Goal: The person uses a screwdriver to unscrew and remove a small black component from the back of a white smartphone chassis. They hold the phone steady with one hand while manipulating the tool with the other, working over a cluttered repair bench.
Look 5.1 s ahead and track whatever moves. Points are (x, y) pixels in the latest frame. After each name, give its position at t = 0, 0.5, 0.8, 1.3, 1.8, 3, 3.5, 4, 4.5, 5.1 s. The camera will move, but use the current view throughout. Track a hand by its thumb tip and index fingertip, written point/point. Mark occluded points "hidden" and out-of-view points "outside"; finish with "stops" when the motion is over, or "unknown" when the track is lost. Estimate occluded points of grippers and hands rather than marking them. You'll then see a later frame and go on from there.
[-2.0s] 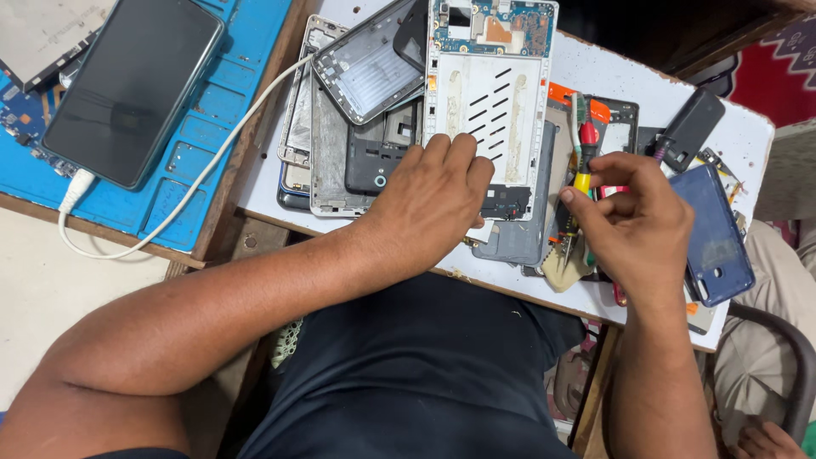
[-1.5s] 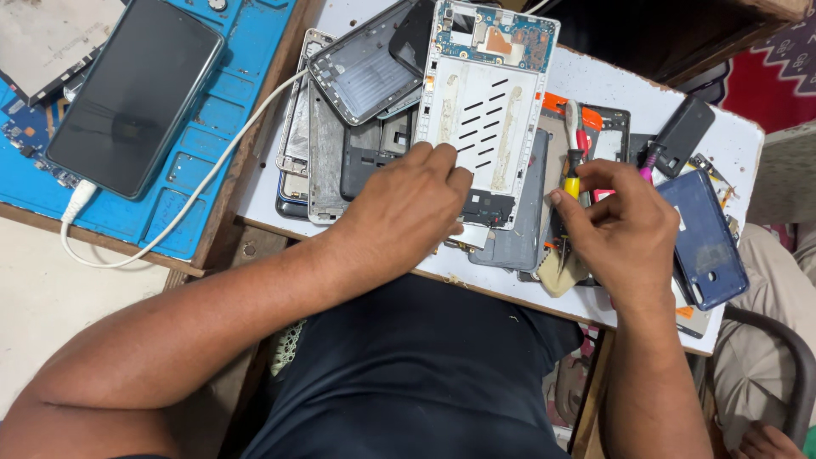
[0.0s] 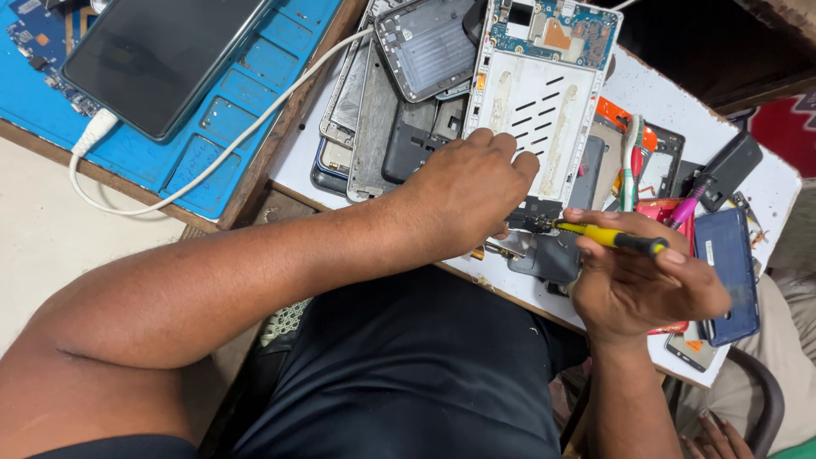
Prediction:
yellow and black screwdriver: (604, 237) (561, 228) (605, 245) (624, 249) (621, 252) (652, 284) (623, 227) (624, 210) (639, 203) (608, 211)
left hand: (500, 232)/(512, 171) (492, 229)/(499, 182) (500, 230)/(514, 188) (504, 241)/(516, 194) (503, 246)/(517, 197) (499, 234)/(504, 184) (509, 225)/(523, 179) (507, 222)/(518, 170) (505, 223)/(526, 170) (500, 225)/(531, 185)
right hand: (583, 233)/(659, 257) (550, 245)/(592, 237) (569, 247)/(638, 256) (600, 250)/(649, 252) (588, 272)/(665, 269) (594, 274)/(680, 273) (614, 241)/(654, 221) (595, 218)/(688, 215) (621, 210)/(704, 208) (593, 218)/(668, 221)

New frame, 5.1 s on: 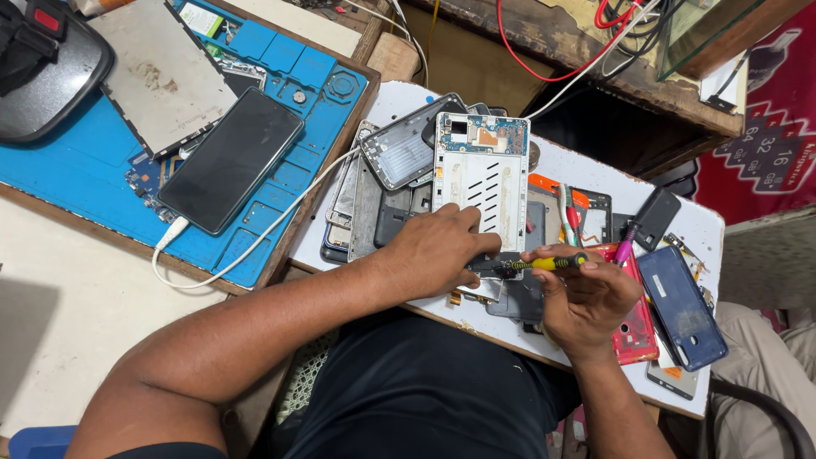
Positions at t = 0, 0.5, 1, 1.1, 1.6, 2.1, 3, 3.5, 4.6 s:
yellow and black screwdriver: (544, 264) (526, 271) (523, 270) (525, 261) (554, 261) (541, 265) (552, 253) (540, 267) (549, 255)
left hand: (473, 289)/(491, 254) (482, 281)/(491, 258) (480, 280)/(490, 255) (479, 279)/(490, 255) (478, 284)/(489, 257) (479, 279)/(490, 258) (473, 280)/(476, 268) (480, 272)/(484, 259) (475, 261)/(480, 248)
right hand: (538, 272)/(584, 264) (515, 287)/(565, 276) (513, 282)/(553, 272) (516, 274)/(563, 264) (537, 265)/(593, 252) (529, 271)/(581, 259) (540, 263)/(591, 241) (525, 281)/(572, 263) (536, 270)/(591, 259)

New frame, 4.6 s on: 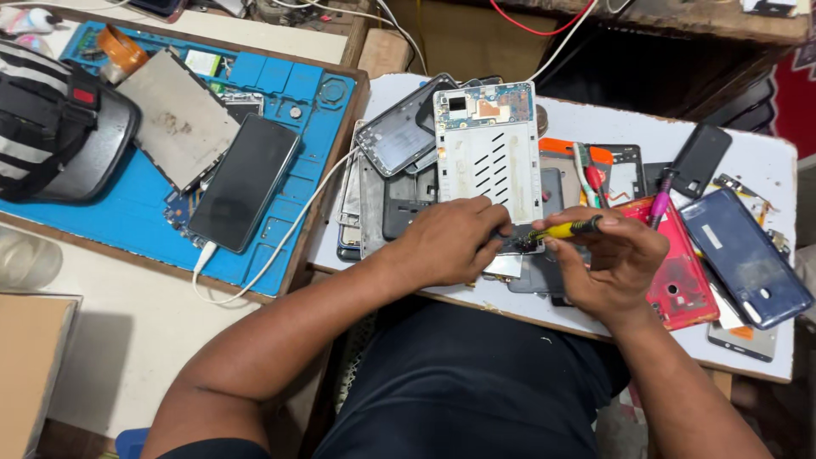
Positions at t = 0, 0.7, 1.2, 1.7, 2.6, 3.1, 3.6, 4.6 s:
yellow and black screwdriver: (560, 231) (541, 245) (564, 224) (580, 209) (546, 240) (530, 252) (539, 245) (592, 211)
right hand: (553, 247)/(600, 227) (546, 255)/(573, 236) (565, 234)/(611, 206) (582, 213)/(625, 179) (546, 250)/(585, 231) (540, 260)/(563, 247) (532, 254)/(575, 234) (571, 217)/(635, 192)

